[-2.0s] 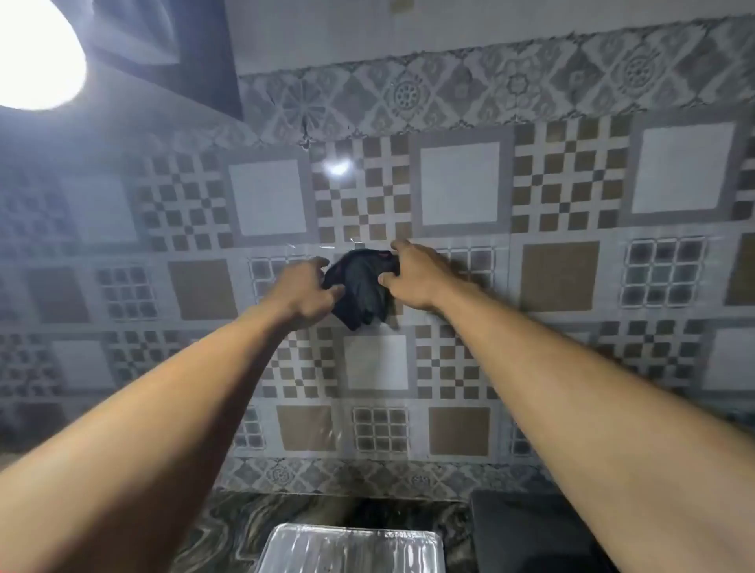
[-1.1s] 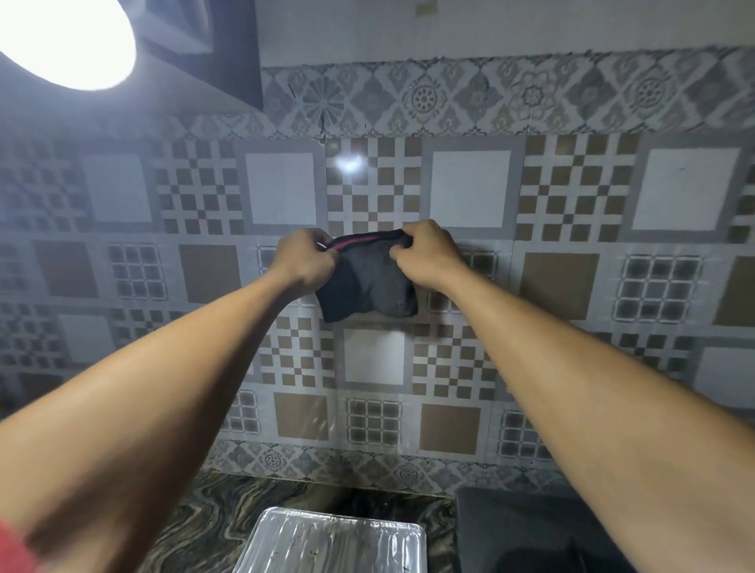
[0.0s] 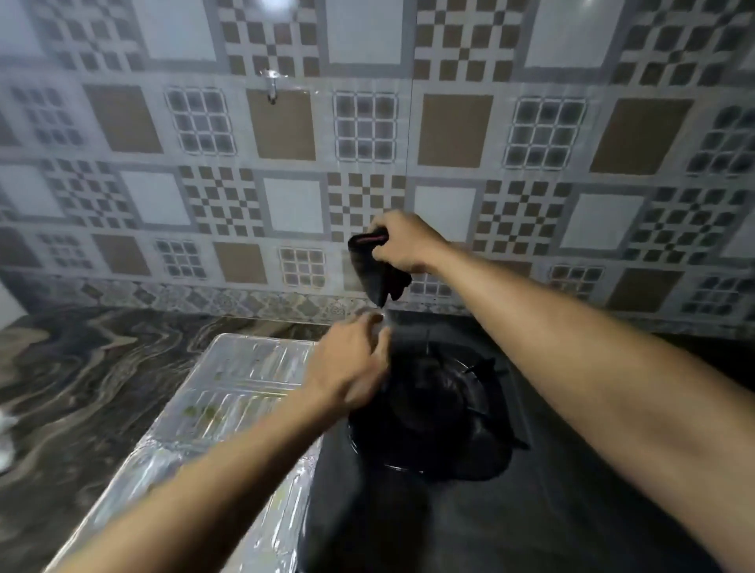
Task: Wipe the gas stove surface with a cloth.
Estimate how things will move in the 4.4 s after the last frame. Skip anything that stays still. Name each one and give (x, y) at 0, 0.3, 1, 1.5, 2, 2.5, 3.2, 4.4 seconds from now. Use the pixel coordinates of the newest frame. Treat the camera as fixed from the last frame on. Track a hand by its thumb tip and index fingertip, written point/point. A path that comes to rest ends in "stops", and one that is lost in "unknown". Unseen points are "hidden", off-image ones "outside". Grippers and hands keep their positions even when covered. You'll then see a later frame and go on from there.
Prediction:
dark grey cloth: (377, 267) (378, 324) (400, 325) (463, 338) (550, 327) (620, 343) (532, 361) (634, 447)
left hand: (387, 324)/(382, 324) (439, 396)/(402, 352) (470, 392)/(439, 345) (480, 396)/(451, 348) (493, 404)/(469, 356) (495, 403)/(469, 354) (492, 405)/(470, 363) (493, 416)/(480, 373)
right hand: (381, 253)/(369, 247) (405, 325)/(390, 318) (409, 322)/(380, 313) (474, 339)/(450, 329) (548, 335)/(540, 312) (597, 349)/(619, 328) (521, 367)/(514, 351) (631, 459)/(639, 427)

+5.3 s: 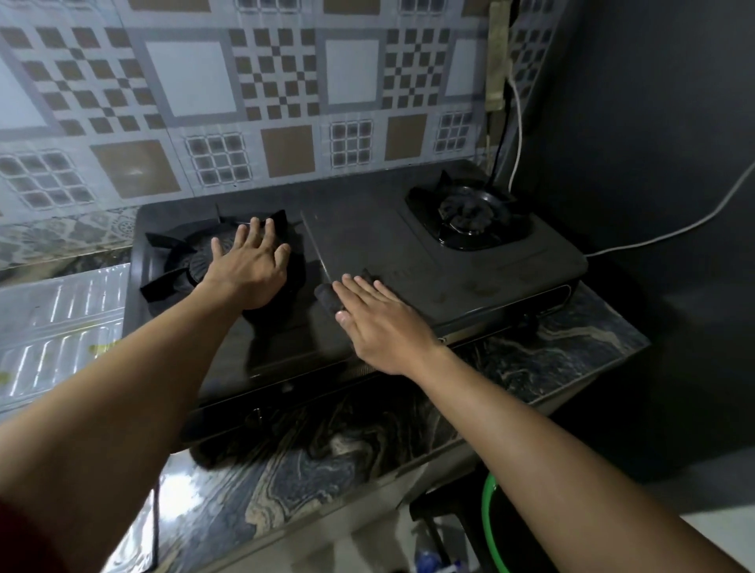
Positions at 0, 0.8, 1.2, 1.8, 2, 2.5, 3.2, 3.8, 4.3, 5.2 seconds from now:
dark grey cloth: (340, 294) (461, 260) (521, 250) (550, 231) (539, 222) (505, 186) (439, 170) (403, 174) (349, 181) (318, 261)
left hand: (284, 247)/(268, 220) (407, 255)/(390, 226) (432, 259)/(411, 240) (426, 246)/(410, 229) (426, 245)/(405, 217) (429, 242)/(399, 213) (418, 236)/(390, 206) (400, 236)/(378, 207) (391, 236)/(373, 221) (225, 259)/(211, 235)
right hand: (343, 312)/(340, 280) (466, 269)/(459, 247) (532, 257)/(525, 238) (557, 231)/(552, 213) (548, 219)/(536, 205) (504, 184)/(495, 178) (438, 167)/(424, 161) (412, 178)/(390, 171) (361, 182)/(336, 170) (331, 259)/(310, 245)

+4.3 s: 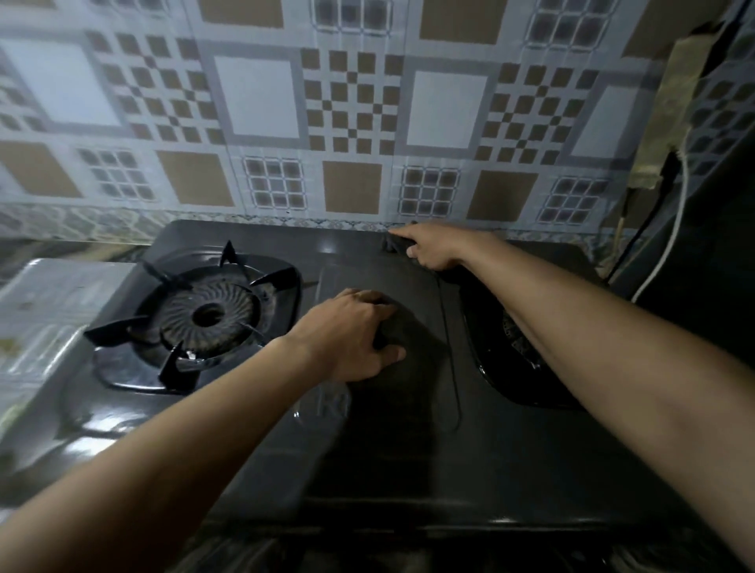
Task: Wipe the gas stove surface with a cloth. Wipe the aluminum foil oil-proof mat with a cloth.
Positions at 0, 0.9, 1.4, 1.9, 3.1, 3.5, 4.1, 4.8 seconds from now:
dark grey cloth: (399, 243) (292, 357) (199, 412) outside outside outside (14, 307) (17, 284)
left hand: (405, 349)/(397, 312) (186, 321)/(199, 281) (151, 315)/(182, 278) (149, 304)/(188, 277) outside outside outside outside/(35, 262)
right hand: (413, 249)/(389, 226) (302, 364)/(293, 329) (185, 443)/(231, 400) outside/(27, 405) outside outside (3, 287)/outside outside/(21, 287)

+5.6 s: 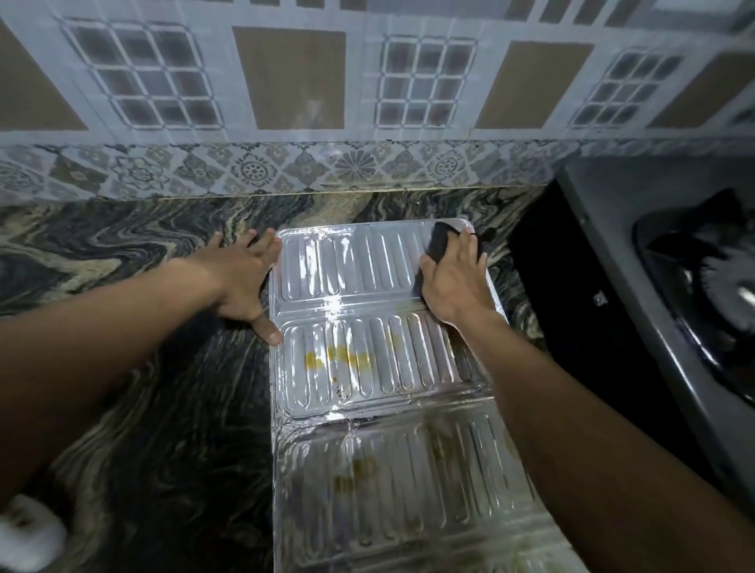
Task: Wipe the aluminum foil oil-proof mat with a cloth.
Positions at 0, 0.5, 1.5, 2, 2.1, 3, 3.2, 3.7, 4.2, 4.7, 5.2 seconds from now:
dark grey cloth: (441, 250) (453, 287) (324, 376) (343, 341) (382, 316) (492, 414) (499, 385) (493, 418) (293, 493) (461, 430) (464, 427)
left hand: (284, 344)/(280, 235) (289, 340)/(290, 248) (289, 433)/(273, 297) (325, 445)/(285, 321) (325, 446)/(284, 322) (323, 449)/(287, 322) (323, 450)/(287, 323) (307, 433)/(290, 323) (301, 430)/(288, 324) (306, 427)/(288, 328) (310, 552)/(320, 435)
right hand: (428, 256)/(456, 233) (438, 301)/(463, 273) (356, 415)/(312, 366) (382, 366)/(333, 326) (414, 349)/(371, 304) (510, 432)/(489, 392) (529, 411)/(505, 365) (484, 453)/(491, 403) (276, 557)/(271, 478) (456, 464)/(460, 409) (462, 455)/(456, 404)

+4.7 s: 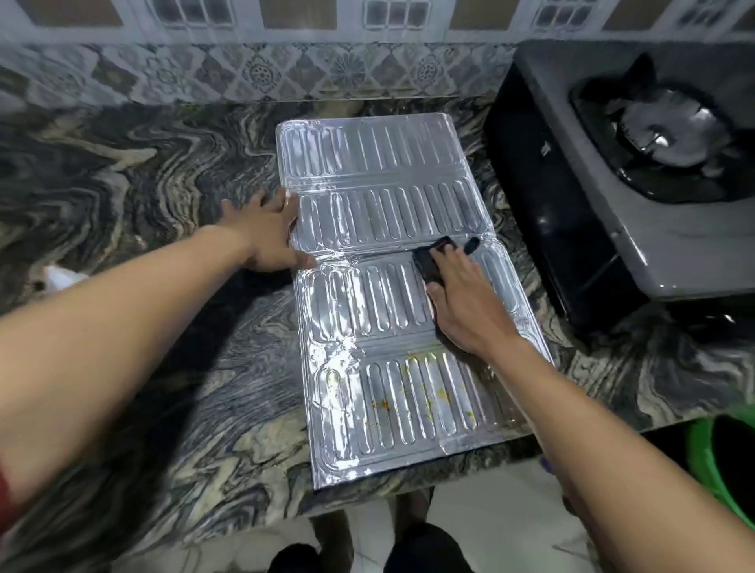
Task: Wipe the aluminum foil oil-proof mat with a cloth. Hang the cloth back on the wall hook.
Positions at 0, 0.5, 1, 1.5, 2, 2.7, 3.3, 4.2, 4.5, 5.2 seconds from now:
dark grey cloth: (438, 259) (445, 259) (441, 307) (338, 398) (515, 336) (431, 407) (535, 395) outside outside outside
left hand: (317, 260)/(299, 191) (325, 339)/(329, 265) (321, 339)/(325, 262) (320, 337)/(320, 261) (319, 336)/(328, 264) (320, 336)/(328, 264) (462, 390)/(459, 336) (640, 289)/(630, 261) (732, 139)/(719, 115) outside
right hand: (434, 280)/(438, 248) (438, 275)/(435, 245) (426, 333)/(428, 290) (347, 422)/(331, 379) (509, 353)/(517, 320) (435, 434)/(414, 393) (544, 401)/(531, 388) outside outside outside

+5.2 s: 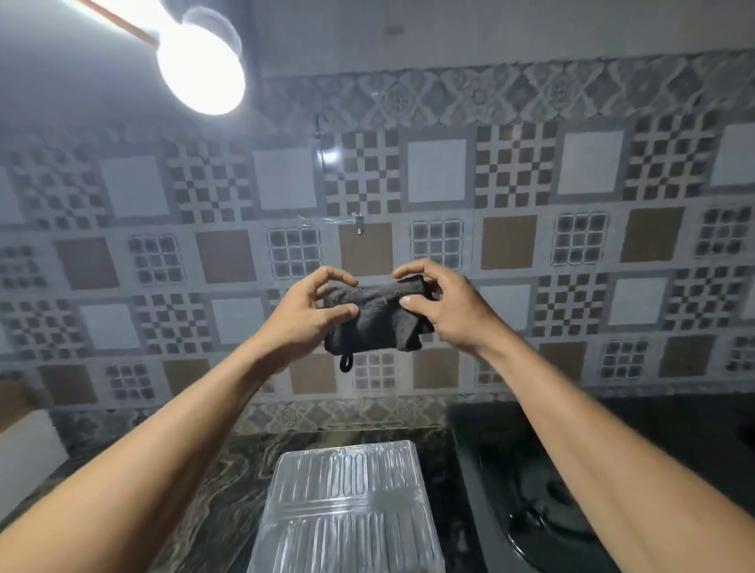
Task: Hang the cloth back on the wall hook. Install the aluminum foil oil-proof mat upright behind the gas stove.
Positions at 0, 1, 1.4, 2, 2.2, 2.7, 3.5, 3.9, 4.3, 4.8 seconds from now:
dark grey cloth: (376, 317) (358, 243) (361, 246) (358, 245) (353, 236) (361, 252) (358, 247) (365, 251) (365, 251) hidden
left hand: (357, 307)/(357, 287) (343, 237)/(349, 226) (343, 243)/(350, 226) (338, 230)/(348, 216) (336, 218)/(347, 208) (345, 241)/(352, 226) (339, 254)/(327, 238) (286, 347)/(254, 332) (240, 544)/(195, 547) outside
right hand: (404, 296)/(396, 277) (368, 233)/(364, 220) (379, 238)/(366, 221) (370, 228)/(368, 220) (367, 218)/(360, 212) (371, 243)/(368, 236) (369, 251)/(373, 226) (330, 337)/(333, 302) (304, 485)/(293, 437) outside

